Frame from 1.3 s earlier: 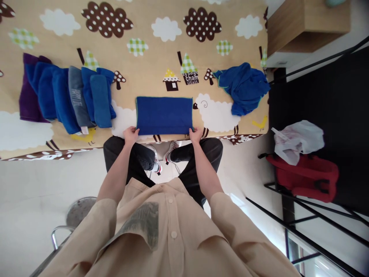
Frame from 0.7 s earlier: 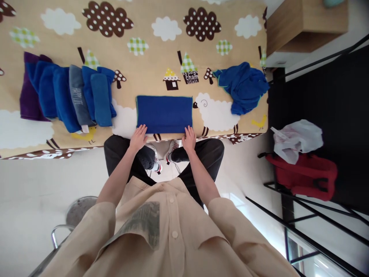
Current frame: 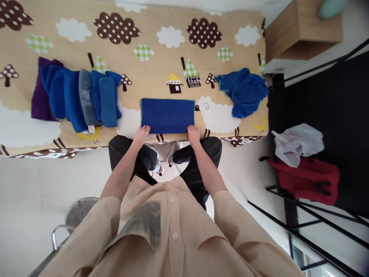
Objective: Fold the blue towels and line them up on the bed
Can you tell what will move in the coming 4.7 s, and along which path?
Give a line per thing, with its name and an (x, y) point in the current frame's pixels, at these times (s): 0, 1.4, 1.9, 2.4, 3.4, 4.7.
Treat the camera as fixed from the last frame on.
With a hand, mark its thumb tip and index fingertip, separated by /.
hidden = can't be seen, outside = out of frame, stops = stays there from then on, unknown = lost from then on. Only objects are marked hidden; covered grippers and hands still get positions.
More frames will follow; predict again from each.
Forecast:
blue towel with green trim: (167, 116) (167, 123) stops
left hand: (145, 132)/(151, 128) (141, 129)/(140, 129) (140, 130)/(139, 126) (145, 138)/(148, 127) (140, 138)/(144, 131) (140, 132)/(140, 131)

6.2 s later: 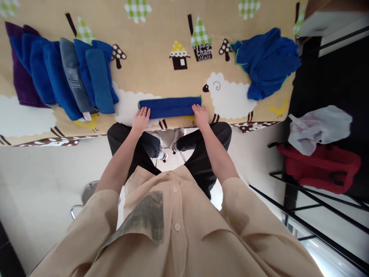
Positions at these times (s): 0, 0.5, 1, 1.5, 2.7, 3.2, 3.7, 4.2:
blue towel with green trim: (170, 107) (170, 114) (168, 114) (168, 114) (170, 115) (141, 88) (56, 86) (77, 97)
left hand: (146, 117)/(150, 109) (141, 128)/(148, 121) (140, 117)/(139, 116) (140, 119)/(139, 115) (150, 110)/(148, 110) (126, 85)/(121, 80) (23, 92)/(30, 79) (49, 99)/(41, 87)
right hand: (196, 113)/(190, 106) (198, 120)/(192, 114) (198, 111)/(199, 111) (199, 109)/(200, 108) (195, 115)/(191, 110) (157, 118)/(156, 111) (84, 121)/(82, 115) (91, 121)/(89, 117)

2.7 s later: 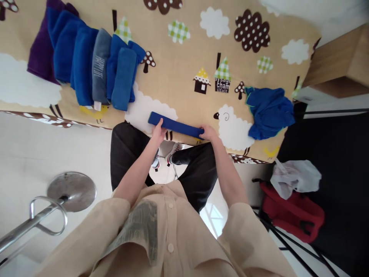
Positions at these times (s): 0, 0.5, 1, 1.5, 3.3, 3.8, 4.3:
blue towel with green trim: (177, 127) (161, 96) (83, 68) (96, 83) (110, 78) stops
blue towel with green trim: (268, 111) (268, 111) (268, 111) (268, 111) (268, 111) (269, 106) (247, 115)
left hand: (163, 118)/(161, 117) (158, 93)/(152, 86) (63, 71)/(69, 59) (77, 82)/(71, 66) unknown
right hand: (201, 135)/(199, 129) (168, 128)/(168, 121) (98, 110)/(98, 103) (102, 111)/(102, 107) (259, 132)/(265, 128) (269, 131)/(268, 127) (210, 128)/(211, 126)

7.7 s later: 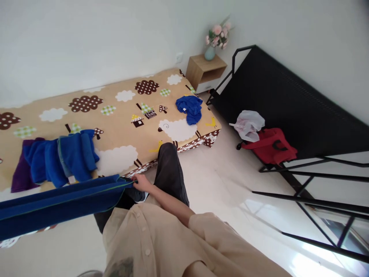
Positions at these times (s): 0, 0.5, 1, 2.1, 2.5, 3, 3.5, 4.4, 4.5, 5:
blue towel with green trim: (63, 202) (35, 213) (106, 147) (145, 134) (133, 110) (134, 122) (142, 134) stops
right hand: (135, 184)/(132, 183) (131, 181)/(131, 184) (168, 104)/(169, 106) (183, 97)/(185, 98) (175, 79)/(172, 77) (177, 113)/(175, 114) (183, 139)/(181, 140) (160, 133)/(160, 130) (142, 136)/(141, 130) (132, 145)/(131, 140)

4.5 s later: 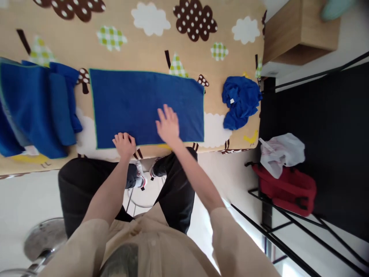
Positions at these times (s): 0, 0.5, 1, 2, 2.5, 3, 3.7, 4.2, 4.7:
blue towel with green trim: (149, 108) (149, 108) (149, 108) (149, 108) (149, 108) (149, 108) (149, 108) (149, 108) (153, 119)
left hand: (131, 137)/(131, 137) (133, 139)/(131, 138) (133, 139)/(132, 138) (145, 133)/(141, 129) (160, 124)/(158, 115) (119, 123)/(108, 114) (136, 131)/(131, 120) stops
right hand: (155, 121)/(157, 108) (136, 125)/(135, 115) (188, 121)/(190, 111) (191, 124)/(193, 113) (191, 124)/(193, 114) (191, 124)/(193, 114) (191, 122)/(193, 113) (149, 101)/(147, 92) (210, 79)/(210, 83)

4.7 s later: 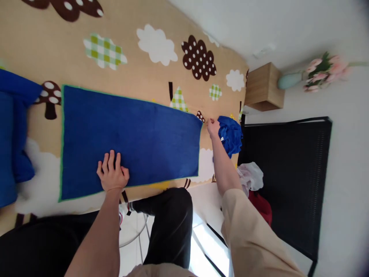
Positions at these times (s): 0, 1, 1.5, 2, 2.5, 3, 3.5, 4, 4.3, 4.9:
left hand: (126, 169)/(121, 154) (126, 169)/(120, 154) (126, 169)/(120, 154) (126, 169)/(120, 154) (125, 168)/(119, 152) (132, 164)/(126, 150) (155, 133)/(156, 122) (104, 107)/(97, 91) (93, 101)/(86, 85) (142, 199)/(144, 197)
right hand: (208, 119)/(206, 120) (135, 142)/(135, 127) (190, 122)/(194, 113) (170, 158)/(172, 146) (174, 162)/(175, 151) stops

